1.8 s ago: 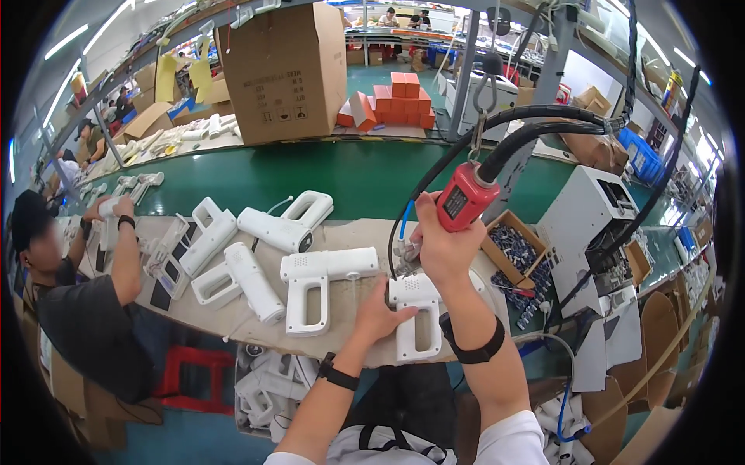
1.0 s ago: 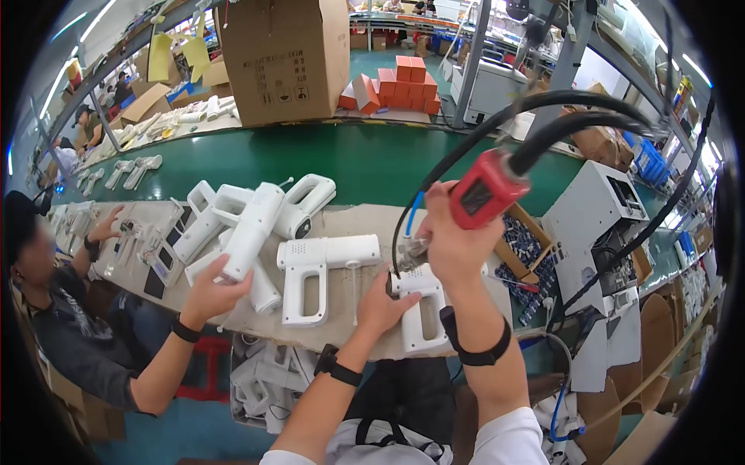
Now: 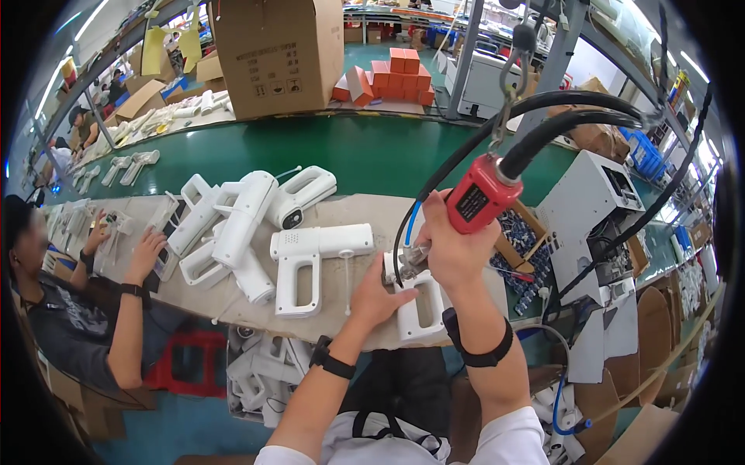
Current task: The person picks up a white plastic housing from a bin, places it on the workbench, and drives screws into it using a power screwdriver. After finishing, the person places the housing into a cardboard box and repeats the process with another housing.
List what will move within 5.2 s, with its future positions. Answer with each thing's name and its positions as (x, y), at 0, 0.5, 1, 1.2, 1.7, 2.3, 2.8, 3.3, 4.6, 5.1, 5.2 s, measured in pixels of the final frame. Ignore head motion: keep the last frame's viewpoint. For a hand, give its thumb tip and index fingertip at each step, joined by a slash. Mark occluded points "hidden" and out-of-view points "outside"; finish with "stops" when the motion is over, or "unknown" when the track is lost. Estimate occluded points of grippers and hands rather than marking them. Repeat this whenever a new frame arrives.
red power screwdriver: (473, 205) (514, 217) (508, 251) (496, 250) (505, 242) (528, 223) (489, 180) (489, 180) (485, 168) (462, 189) (465, 185)
white plastic housing: (419, 281) (418, 268) (419, 260) (417, 260) (416, 262) (417, 263) (375, 377) (498, 442) hidden hidden hidden
white plastic housing: (312, 251) (312, 251) (312, 251) (312, 251) (312, 251) (312, 251) (312, 251) (317, 248) (367, 296) (341, 285) (343, 285)
left hand: (414, 294)/(382, 258) (418, 298)/(385, 260) (416, 293)/(383, 255) (416, 293)/(383, 253) (406, 285)/(380, 249) (415, 297)/(382, 260) (325, 413)/(296, 347) (304, 302)/(301, 266) (369, 326)/(358, 283) (387, 288)/(384, 273) (396, 279)/(392, 269)
right hand: (428, 193)/(434, 199) (472, 205)/(476, 208) (483, 242)/(486, 246) (471, 249)/(475, 251) (455, 250)/(462, 248) (488, 221)/(490, 219) (437, 386)/(439, 356) (535, 458)/(522, 446) (453, 169)/(471, 153) (463, 200)/(476, 180) (473, 206)/(494, 178)

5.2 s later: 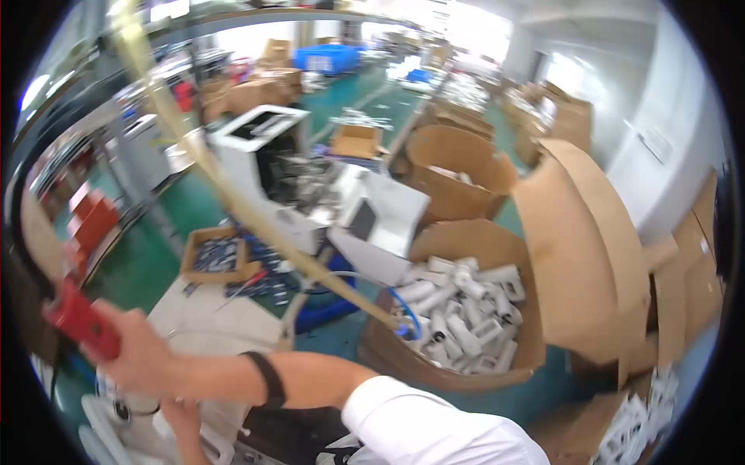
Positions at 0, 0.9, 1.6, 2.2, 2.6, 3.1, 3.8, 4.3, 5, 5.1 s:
red power screwdriver: (91, 328) (165, 274) (159, 300) (167, 310) (147, 272) (127, 302) (145, 300) (129, 284) (118, 335) (120, 334)
white plastic housing: (172, 420) (179, 414) (182, 410) (188, 410) (185, 409) (189, 397) (191, 382) (191, 387) (195, 382) (194, 380)
left hand: (186, 384)/(180, 379) (212, 383)/(179, 358) (215, 380)/(195, 371) (223, 380)/(200, 363) (211, 421)/(180, 400) (219, 407)/(185, 389) (213, 388)/(182, 380) (210, 403)/(177, 394) (211, 396)/(180, 391) (209, 395)/(177, 393)
right hand: (90, 347)/(84, 316) (117, 319)/(122, 314) (125, 328)/(132, 325) (131, 345)/(139, 342) (97, 327)/(102, 325) (96, 341)/(104, 341) (109, 348)/(116, 344) (86, 342)/(91, 341) (92, 364)/(102, 363) (94, 366)/(102, 365)

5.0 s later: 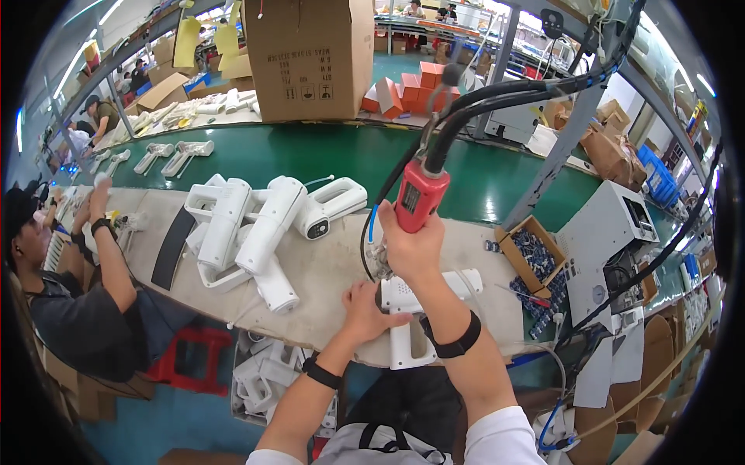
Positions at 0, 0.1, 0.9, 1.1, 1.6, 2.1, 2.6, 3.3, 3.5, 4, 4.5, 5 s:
red power screwdriver: (414, 205) (418, 207) (414, 231) (481, 215) (438, 232) (515, 239) (523, 232) (478, 235) (529, 201) (510, 195) stops
white plastic housing: (419, 301) (421, 300) (417, 290) (416, 294) (418, 292) (410, 261) (408, 260) (406, 265) (384, 287) (427, 355) (533, 459) hidden
white plastic housing: (268, 221) (268, 221) (268, 221) (268, 221) (268, 221) (268, 221) (268, 221) (268, 221) (268, 221) (268, 221) (334, 246) (387, 313)
left hand: (408, 319)/(383, 282) (407, 317)/(379, 281) (410, 321)/(382, 280) (408, 321)/(373, 274) (415, 327)/(386, 284) (402, 294)/(377, 256) (401, 294)/(379, 257) (397, 294)/(381, 258) (371, 321)/(344, 281) (289, 290)/(262, 242) (316, 316)/(315, 282) (391, 389)/(406, 350)
right hand: (387, 199)/(395, 209) (387, 202)/(395, 212) (380, 228)/(391, 236) (425, 215)/(431, 222) (406, 232)/(412, 242) (478, 243)/(482, 248) (474, 239)/(478, 244) (435, 246)/(442, 247) (516, 227)/(536, 200) (504, 384)/(484, 359) outside (495, 439)/(504, 406)

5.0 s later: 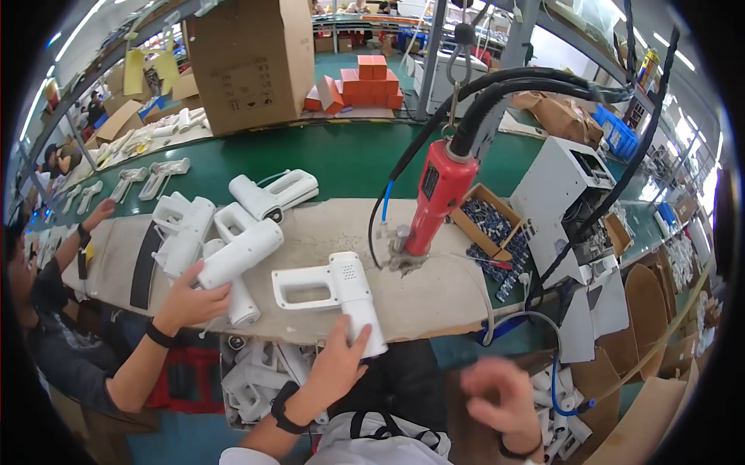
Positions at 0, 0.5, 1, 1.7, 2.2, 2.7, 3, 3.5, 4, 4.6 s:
red power screwdriver: (436, 195) (470, 171) (440, 198) (467, 189) (415, 213) (416, 173) (392, 186) (434, 185) (419, 200) (391, 170)
white plastic housing: (342, 295) (327, 295) (327, 295) (330, 290) (330, 293) (363, 288) (360, 289) (368, 277) stops
left hand: (364, 371)/(369, 330) (377, 300)/(367, 270) (383, 298)/(365, 275) (383, 289)/(364, 268) (372, 300)/(356, 264) (371, 310)/(349, 276) (369, 312)/(347, 275) (373, 300)/(349, 268) (376, 300)/(352, 266) (367, 301)/(332, 264)
right hand: (472, 407)/(475, 372) (437, 161)/(448, 154) (400, 187)/(404, 190) (414, 181)/(419, 186) (384, 207)/(388, 211) (368, 170)/(373, 175) (358, 177)/(362, 186) (383, 181)/(388, 183) (375, 197)/(378, 202) (338, 169)/(343, 179)

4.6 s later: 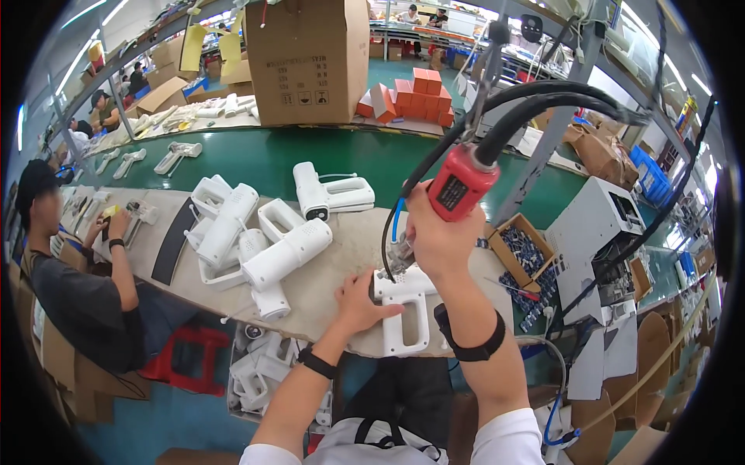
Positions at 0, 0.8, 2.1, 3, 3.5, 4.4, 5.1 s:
red power screwdriver: (455, 192) (478, 196) (447, 219) (515, 228) (517, 231) (527, 178) (413, 179)
white plastic housing: (409, 292) (412, 286) (414, 284) (405, 253) (405, 251) (407, 250) (428, 394)
left hand: (400, 311)/(371, 270) (404, 301)/(373, 270) (413, 310)/(379, 271) (402, 282)/(373, 248) (401, 285)/(374, 250) (396, 281)/(375, 244) (263, 273)/(253, 221)
right hand: (413, 184)/(415, 194) (413, 186)/(416, 192) (404, 217)/(408, 220) (478, 222)/(479, 226) (466, 223)/(466, 226) (492, 197)/(506, 179) (489, 399)/(490, 380)

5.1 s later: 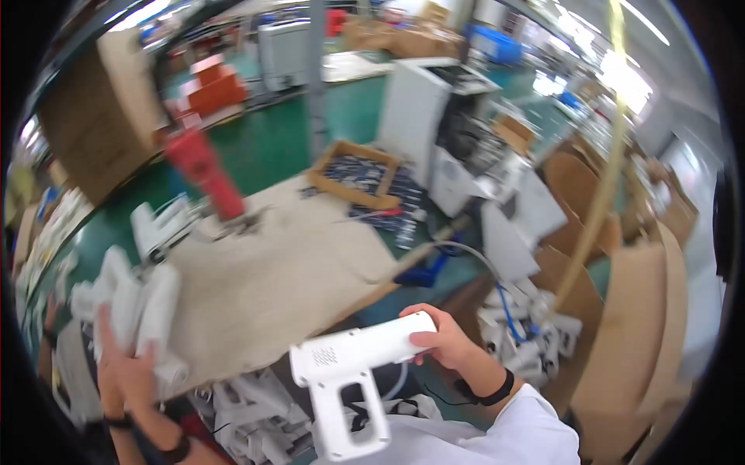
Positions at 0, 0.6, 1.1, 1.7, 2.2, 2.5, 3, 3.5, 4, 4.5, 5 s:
red power screwdriver: (206, 172) (206, 172) (206, 172) (404, 125) (404, 136) (361, 151) (328, 171) (356, 154) (358, 146) (295, 139) (259, 177)
white plastic housing: (353, 364) (521, 363) hidden hidden hidden hidden hidden hidden hidden hidden hidden
white plastic housing: (112, 296) (106, 289) (185, 329) (246, 292) (255, 282) (264, 294) (262, 294) (263, 289) (276, 288) stops
left hand: (143, 347)/(105, 307) (116, 321)/(96, 285) (226, 370)/(186, 333) (301, 339)/(299, 273) (301, 321)/(295, 281) (316, 289)/(289, 270) (317, 288)/(287, 270) (313, 274)/(283, 261) (280, 312)/(254, 280) (288, 299)/(258, 273) (292, 303)/(255, 275)
right hand: (412, 338)/(403, 316) (542, 367)/(529, 377) (245, 239)/(273, 163) (341, 132)/(345, 124) (328, 148)/(334, 141) (292, 161)/(299, 159) (276, 178)/(281, 181) (288, 166)/(296, 164) (295, 160)/(301, 157) (218, 156)/(227, 162) (202, 194)/(213, 204)

